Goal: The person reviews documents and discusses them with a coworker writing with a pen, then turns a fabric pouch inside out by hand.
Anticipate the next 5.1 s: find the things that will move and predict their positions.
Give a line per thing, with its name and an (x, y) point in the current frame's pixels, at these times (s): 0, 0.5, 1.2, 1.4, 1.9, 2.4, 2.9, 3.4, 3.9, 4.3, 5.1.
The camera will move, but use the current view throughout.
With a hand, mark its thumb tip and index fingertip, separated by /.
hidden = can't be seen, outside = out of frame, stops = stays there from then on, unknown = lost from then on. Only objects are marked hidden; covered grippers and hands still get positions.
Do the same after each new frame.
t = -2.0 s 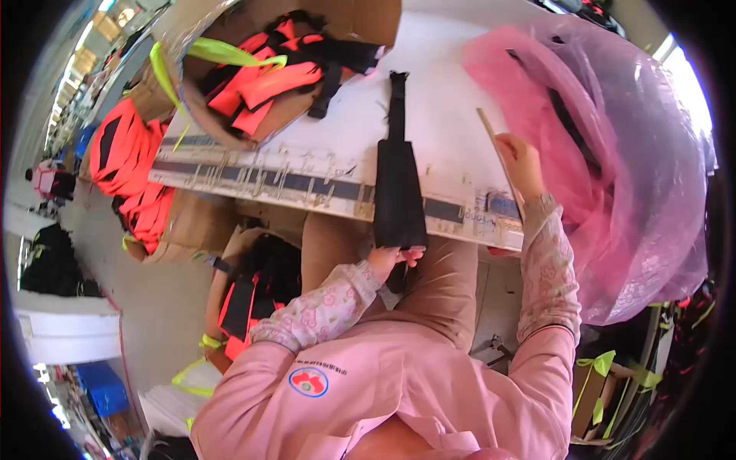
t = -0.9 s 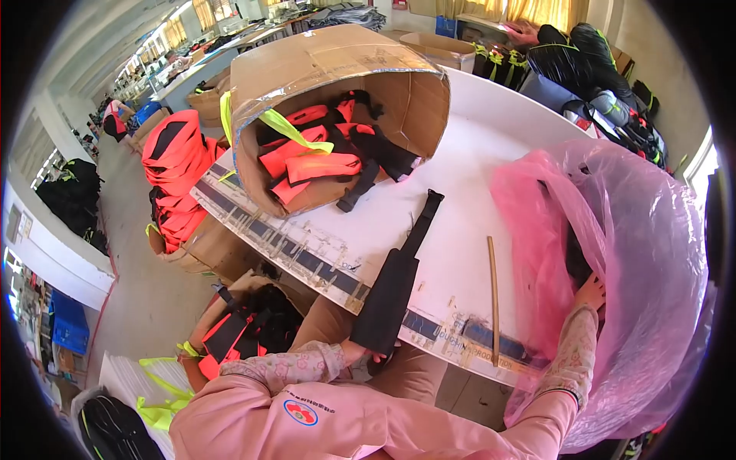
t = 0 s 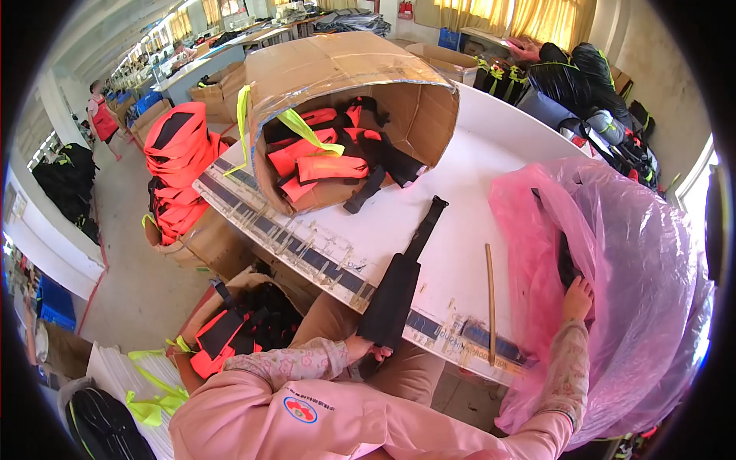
black and orange fabric pouch with strap: (393, 296) (399, 283) (413, 269) (409, 269) (410, 280) (415, 290) (407, 300) (413, 296) (434, 302) (430, 305) (430, 306)
dark gray foam insert: (567, 262) (484, 287) (385, 353) (381, 343) (392, 323) hidden hidden hidden hidden hidden hidden
left hand: (386, 335)/(390, 344) (395, 318)/(403, 325) (420, 305)/(423, 309) (411, 297)/(417, 305) (427, 319)/(430, 312) (415, 342)/(410, 324) (404, 347)/(404, 332) (404, 343)/(410, 348) (417, 350)/(419, 354) (409, 352)/(412, 354) (408, 351)/(411, 355)
right hand: (577, 287)/(582, 276) (512, 310)/(510, 287) (427, 393)/(410, 379) (421, 378)/(397, 363) (409, 338)/(403, 317) (414, 342)/(414, 342) (390, 348)/(393, 351) (405, 344)/(408, 347) (428, 356)/(433, 359) (412, 350)/(415, 360) (417, 345)/(415, 358)

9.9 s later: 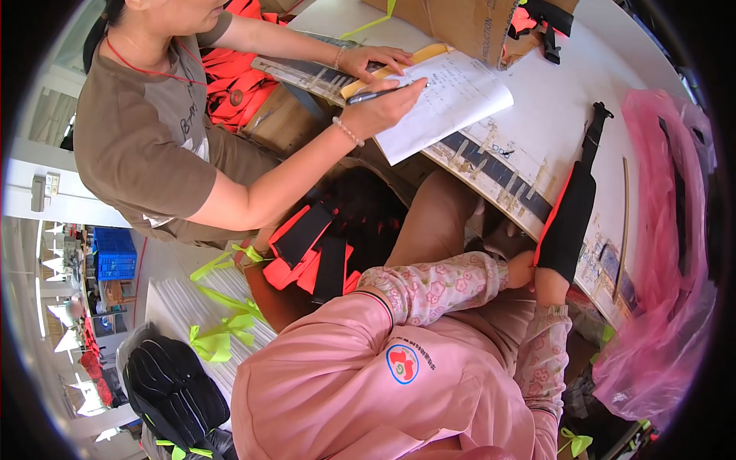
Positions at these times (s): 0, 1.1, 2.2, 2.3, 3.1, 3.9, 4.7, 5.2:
black and orange fabric pouch with strap: (568, 216) (569, 216) (569, 213) (569, 212) (565, 216) (574, 180) stops
left hand: (542, 272)/(548, 277) (541, 271)/(548, 276) (549, 271)/(560, 264) (551, 272)/(561, 265) (542, 283)/(550, 274) (519, 279)/(512, 283) (515, 281)/(528, 277) (514, 279)/(524, 278)
right hand: (539, 257)/(537, 266) (538, 255)/(538, 263) (540, 260)/(546, 253) (540, 259)/(543, 258) (534, 266)/(538, 245) (550, 216)/(554, 205) stops

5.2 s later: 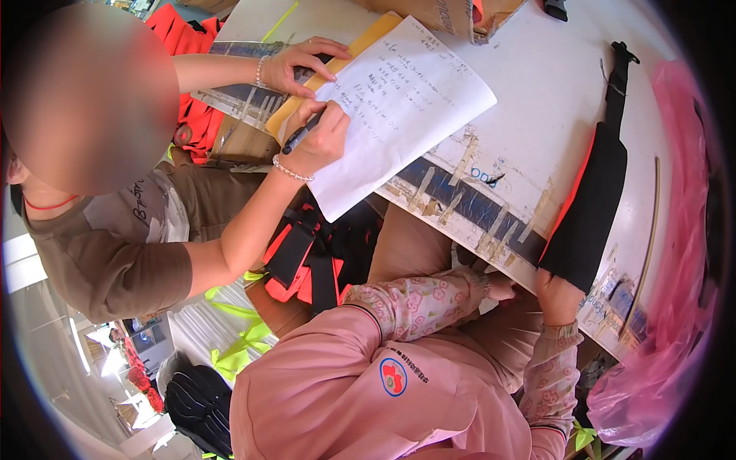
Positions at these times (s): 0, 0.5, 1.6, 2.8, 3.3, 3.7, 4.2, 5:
left hand: (514, 294)/(526, 291) (514, 294)/(529, 289) (517, 294)/(530, 287) (518, 297)/(522, 295) (510, 301)/(509, 302) (510, 300)/(504, 302) (524, 294)/(514, 297) (346, 226)/(380, 226)

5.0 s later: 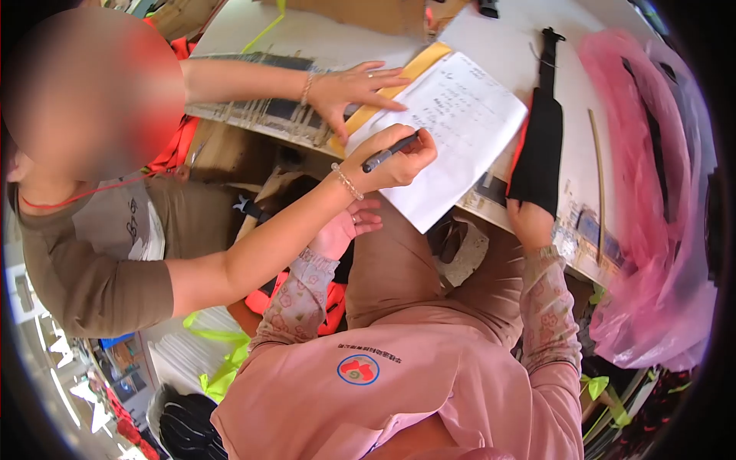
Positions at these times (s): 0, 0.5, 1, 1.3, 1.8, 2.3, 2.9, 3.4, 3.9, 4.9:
black and orange fabric pouch with strap: (537, 147) (585, 149) (601, 166) (604, 176) stops
notebook with yellow cover: (443, 135) (443, 135) (497, 159) (500, 155) (499, 153) (504, 154) (504, 154) (501, 159) stops
black pen: (391, 151) (391, 151) (391, 151) (391, 151) (509, 206) (497, 235) (492, 234) (492, 238) (495, 238) (604, 276)
left hand: (336, 195)/(364, 195) (427, 210)/(436, 209) (514, 242)/(520, 243) (518, 237)/(521, 242) (518, 248)/(520, 256) (482, 244)/(482, 238) (475, 246)/(477, 240) (457, 214)/(459, 197) (461, 218)/(465, 194) (466, 221)/(469, 199)
right hand: (513, 190)/(522, 174) (573, 202)/(572, 204) (590, 218)/(590, 216) (599, 238)/(603, 228) (522, 205)/(527, 185) (489, 234)/(502, 214) (484, 241)/(498, 215) (488, 243)/(498, 221) (492, 242)/(498, 222) (608, 245)/(606, 244)

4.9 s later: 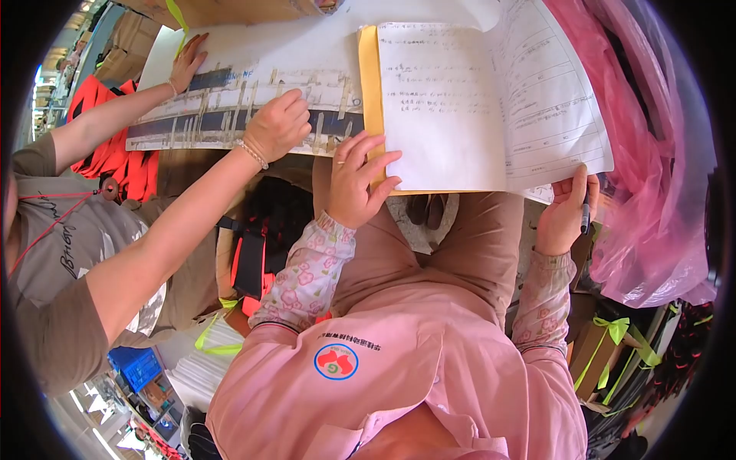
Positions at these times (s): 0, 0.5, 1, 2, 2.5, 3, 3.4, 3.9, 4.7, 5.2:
notebook with yellow cover: (437, 108) (438, 106) (443, 121) (435, 97) (435, 96) (435, 97) (434, 91) (433, 92) (422, 84) (419, 83)
black pen: (585, 207) (585, 206) (583, 208) (453, 192) (454, 188) (456, 186) (437, 217) (282, 352) (443, 104) (420, 96)
right hand: (582, 170)/(580, 170) (581, 168)/(578, 168) (580, 167)/(576, 169) (432, 190)/(439, 174) (437, 186)/(440, 175) (438, 184)/(441, 174) (373, 207)/(364, 181) (221, 421)/(226, 412) (457, 77)/(437, 94) (423, 72)/(421, 96)

